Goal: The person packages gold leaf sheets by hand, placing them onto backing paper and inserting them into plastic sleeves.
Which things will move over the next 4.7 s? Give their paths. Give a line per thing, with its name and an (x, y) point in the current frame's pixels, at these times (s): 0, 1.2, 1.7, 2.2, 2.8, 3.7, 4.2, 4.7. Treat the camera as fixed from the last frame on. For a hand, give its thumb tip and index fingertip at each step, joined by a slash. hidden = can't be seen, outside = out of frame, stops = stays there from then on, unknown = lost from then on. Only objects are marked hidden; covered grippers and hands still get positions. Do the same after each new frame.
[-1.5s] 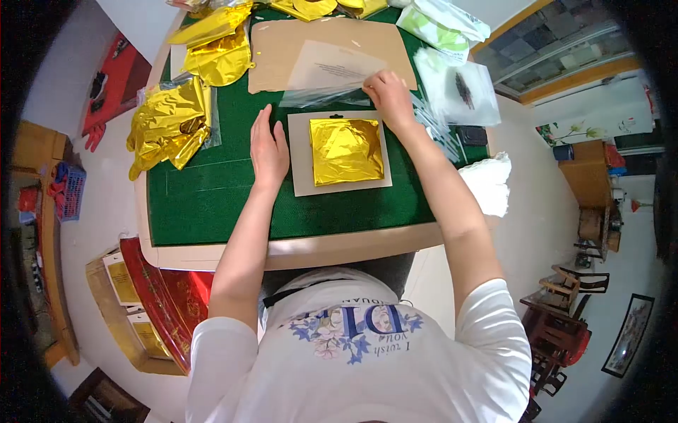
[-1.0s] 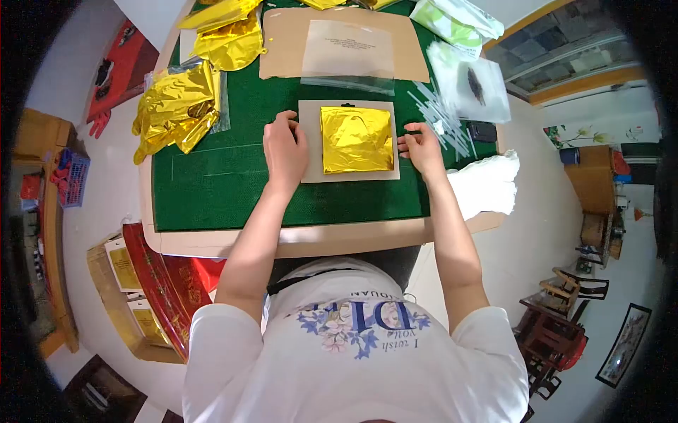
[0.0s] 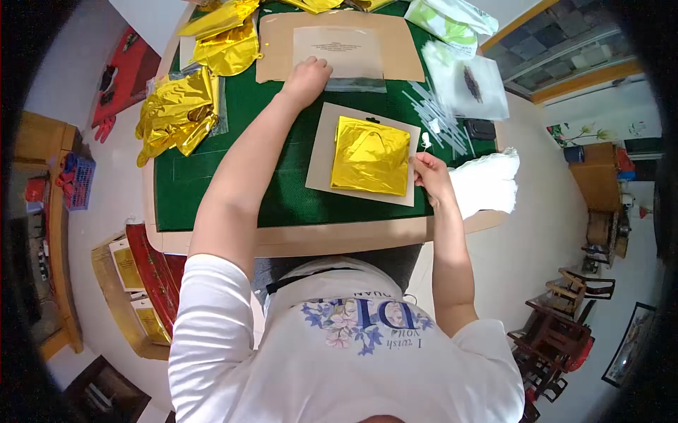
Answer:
folded gold foil square: (372, 157) (358, 175) (357, 172) (353, 166) (351, 163) (355, 166) (355, 182) (361, 180)
brown backing card: (363, 155) (351, 176) (349, 171) (345, 166) (344, 162) (347, 165) (346, 181) (350, 180)
clear plastic sleeve with printed text: (339, 58) (343, 107) (345, 108) (343, 107) (343, 107) (345, 100) (342, 116) (344, 115)
left hand: (320, 80)/(323, 77) (332, 134)/(330, 132) (333, 137)/(332, 134) (361, 187)/(364, 160) (289, 137)/(296, 119) (305, 133)/(301, 131) (304, 156)/(301, 155) (306, 157)/(303, 156)
right hand: (409, 158)/(408, 163) (394, 166)/(399, 160) (392, 158)/(396, 152) (388, 157)/(380, 143) (336, 204)/(326, 171) (398, 167)/(399, 164) (395, 174)/(397, 181) (350, 212)/(341, 183)

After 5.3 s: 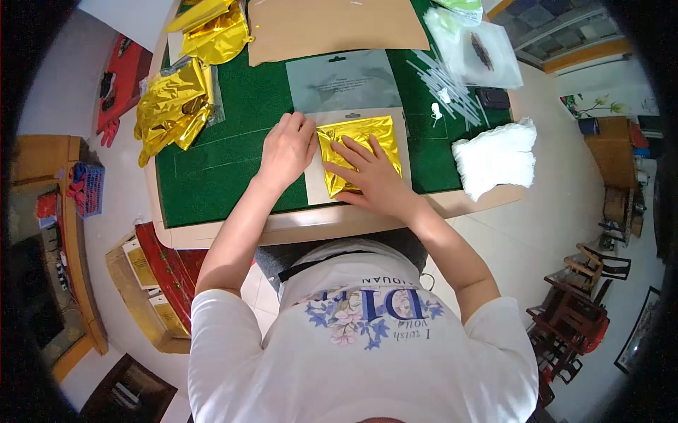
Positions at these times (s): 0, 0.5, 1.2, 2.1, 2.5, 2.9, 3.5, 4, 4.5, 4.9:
folded gold foil square: (360, 155) (362, 155) (362, 155) (362, 155) (361, 162) (355, 150) (358, 137) (362, 127) stops
brown backing card: (355, 155) (355, 157) (355, 157) (355, 157) (354, 159) (353, 145) (354, 131) (352, 125) stops
clear plastic sleeve with printed text: (344, 90) (345, 90) (348, 106) (352, 127) (352, 146) (354, 138) (352, 124) (348, 118) stops
left hand: (311, 136)/(309, 133) (295, 114)/(288, 98) (298, 131)/(303, 136) (304, 163)/(307, 170) (311, 191)/(307, 183) (317, 193)/(290, 157) (371, 178)/(372, 159) (377, 168)/(378, 143) (378, 163)/(380, 138) (378, 160)/(377, 140)
right hand: (340, 197)/(324, 165) (404, 100)/(406, 93) (405, 134)/(405, 138) (407, 154)/(407, 160) (408, 174)/(409, 170) (402, 197)/(411, 145) (411, 171)/(416, 153) (419, 150)/(419, 144) (416, 144)/(407, 152) (407, 149)/(402, 151)

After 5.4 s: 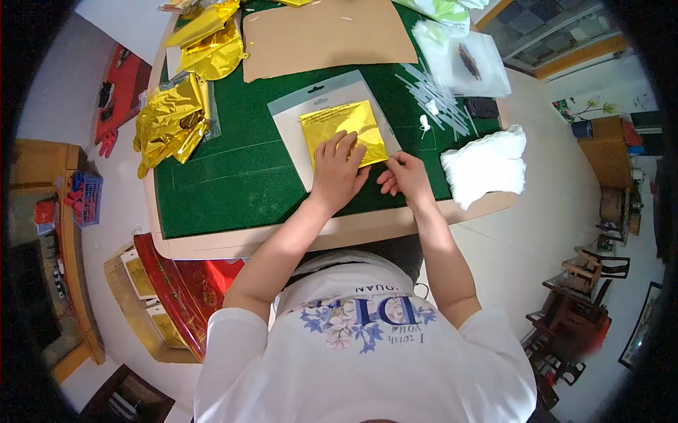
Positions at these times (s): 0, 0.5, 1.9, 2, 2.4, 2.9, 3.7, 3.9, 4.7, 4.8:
folded gold foil square: (343, 137) (338, 132) (329, 126) (329, 126) (328, 129) (320, 119) stops
brown backing card: (337, 134) (332, 132) (324, 122) stops
thin translucent straw: hidden hidden hidden hidden hidden hidden hidden (431, 111) (417, 130) (387, 143)
left hand: (364, 168)/(362, 150) (362, 207)/(363, 189) (361, 204)/(359, 187) (360, 205)/(358, 187) (354, 207)/(352, 188) (351, 202)/(353, 180) (339, 138)/(342, 119) (348, 128)/(351, 110) (351, 133)/(357, 115) (353, 134)/(357, 115)
right hand: (387, 158)/(383, 163) (378, 152)/(389, 152) (348, 156)/(351, 152) (350, 161)/(351, 157) (357, 173)/(349, 161) (415, 124)/(416, 122) (402, 135)/(393, 127) (441, 120)/(440, 115) (430, 139)/(432, 130) (400, 159)/(401, 147)

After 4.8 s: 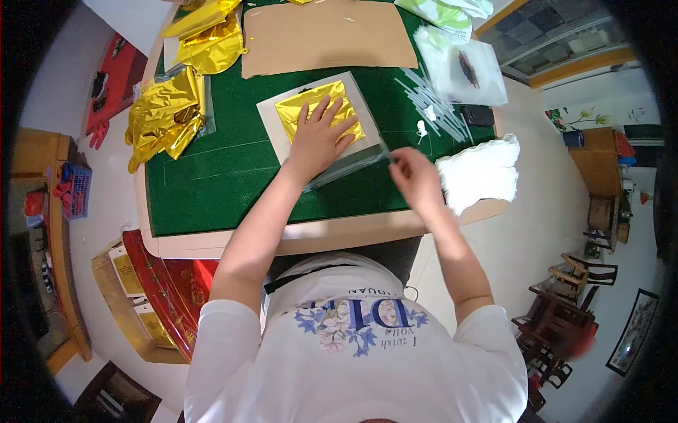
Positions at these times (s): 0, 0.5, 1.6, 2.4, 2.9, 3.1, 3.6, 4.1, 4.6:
thin translucent straw: (385, 147) (369, 154) (370, 132) hidden hidden hidden hidden hidden hidden
left hand: (350, 136)/(356, 117) (352, 138)/(357, 117) (354, 137)/(349, 104) (352, 137)/(355, 112) (352, 138)/(345, 106) (353, 137)/(346, 106) (354, 142)/(349, 111) (359, 167)/(359, 161) (377, 165)/(374, 159)
right hand: (397, 164)/(398, 152) (380, 174)/(380, 162) (388, 153)/(383, 144) (378, 146)/(359, 126) (382, 134)/(367, 119) (383, 122)/(379, 109) (358, 127)/(368, 130) (377, 137)/(376, 146) (381, 147)/(376, 158)

